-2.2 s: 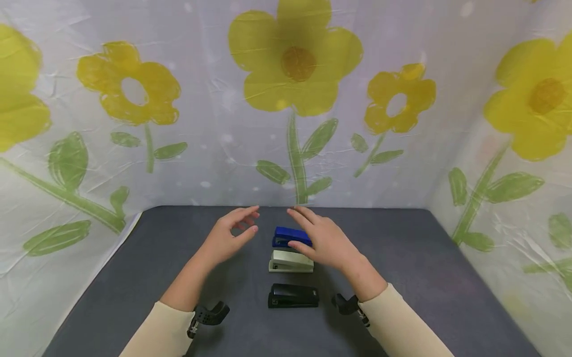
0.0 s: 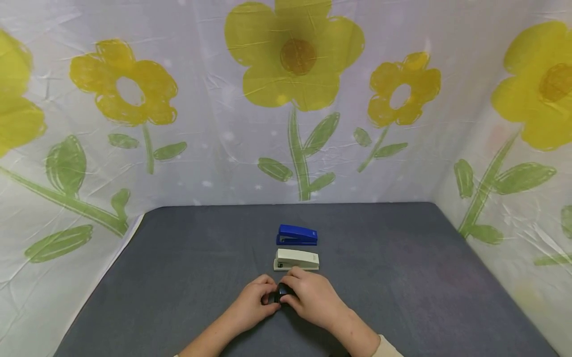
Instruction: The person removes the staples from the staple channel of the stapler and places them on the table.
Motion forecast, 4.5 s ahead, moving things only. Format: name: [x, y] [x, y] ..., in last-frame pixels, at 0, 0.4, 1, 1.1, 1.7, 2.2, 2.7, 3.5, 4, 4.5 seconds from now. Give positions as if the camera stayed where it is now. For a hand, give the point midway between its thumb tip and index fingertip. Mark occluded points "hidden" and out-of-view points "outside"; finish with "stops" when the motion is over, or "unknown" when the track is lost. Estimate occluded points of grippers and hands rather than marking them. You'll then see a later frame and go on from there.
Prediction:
black stapler: [285, 294] [287, 291] [298, 294] [299, 295] [303, 295] [307, 295] stops
right hand: [275, 291] [277, 285] [293, 275] [296, 273] [320, 270] [337, 274] [352, 280] [352, 280] [342, 262] [325, 261]

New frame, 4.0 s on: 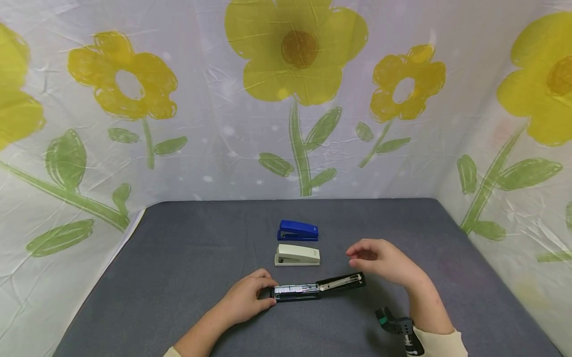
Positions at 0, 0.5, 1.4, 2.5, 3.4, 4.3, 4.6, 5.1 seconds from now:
black stapler: [312, 291] [312, 290] [299, 292] [296, 294] [292, 294] [296, 294] [300, 292] [310, 291]
silver staple strip: hidden hidden hidden [297, 288] [298, 283] [301, 283] [307, 277] [326, 267]
right hand: [343, 258] [326, 257] [297, 279] [296, 291] [289, 285] [298, 283] [304, 278] [324, 268]

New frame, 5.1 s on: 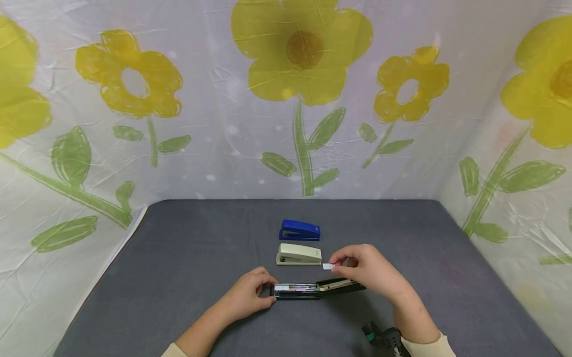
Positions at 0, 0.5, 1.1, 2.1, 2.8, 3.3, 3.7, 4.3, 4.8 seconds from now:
silver staple strip: [329, 267] [354, 259] [378, 270] [377, 287] stops
right hand: [326, 267] [351, 261] [375, 270] [372, 286] [369, 290] [375, 277] [368, 266] [331, 260] [304, 269]

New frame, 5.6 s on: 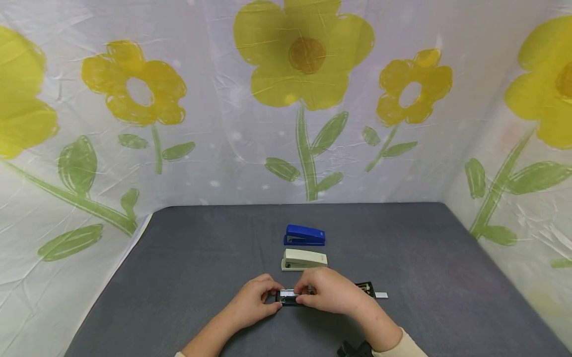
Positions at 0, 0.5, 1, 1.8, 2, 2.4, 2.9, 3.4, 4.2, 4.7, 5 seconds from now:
black stapler: [294, 299] [292, 299] [291, 299] [287, 299] [287, 300] [292, 301] [301, 299] [309, 297] [318, 297] stops
silver staple strip: [288, 293] [288, 293] [288, 292] [286, 292] [285, 291] [287, 291] [293, 285] [308, 281] [348, 278] [373, 278] [384, 279]
right hand: [291, 296] [290, 298] [288, 301] [284, 289] [281, 289] [284, 288] [292, 286] [305, 282] [345, 279] [369, 279] [381, 280]

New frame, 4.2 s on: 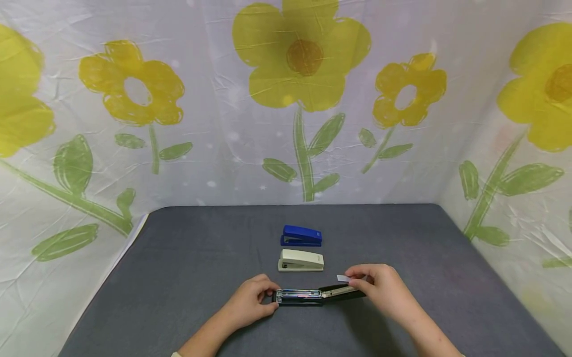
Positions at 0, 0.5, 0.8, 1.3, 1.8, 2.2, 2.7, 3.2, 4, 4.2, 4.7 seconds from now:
cream white stapler: [300, 261] [300, 261] [300, 261] [300, 261] [300, 261] [300, 261] [300, 261] [300, 261] [300, 261] [291, 260] [285, 259]
silver staple strip: [344, 278] [369, 278] [380, 279] [396, 288] [400, 293] stops
left hand: [275, 298] [275, 298] [275, 298] [276, 297] [275, 298] [275, 298] [275, 298] [272, 278] [275, 262] [276, 262] [278, 268]
right hand: [341, 279] [365, 279] [376, 280] [392, 287] [397, 293] [397, 295] [394, 287] [363, 264] [298, 257] [285, 257] [277, 256]

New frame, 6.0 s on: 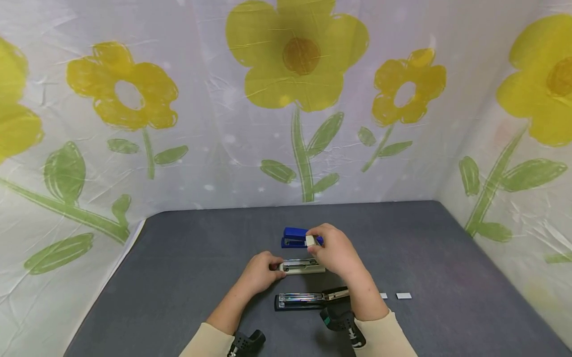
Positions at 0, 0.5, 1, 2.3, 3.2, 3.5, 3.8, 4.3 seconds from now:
right hand: [302, 241] [330, 239] [349, 247] [332, 234] [303, 261] stops

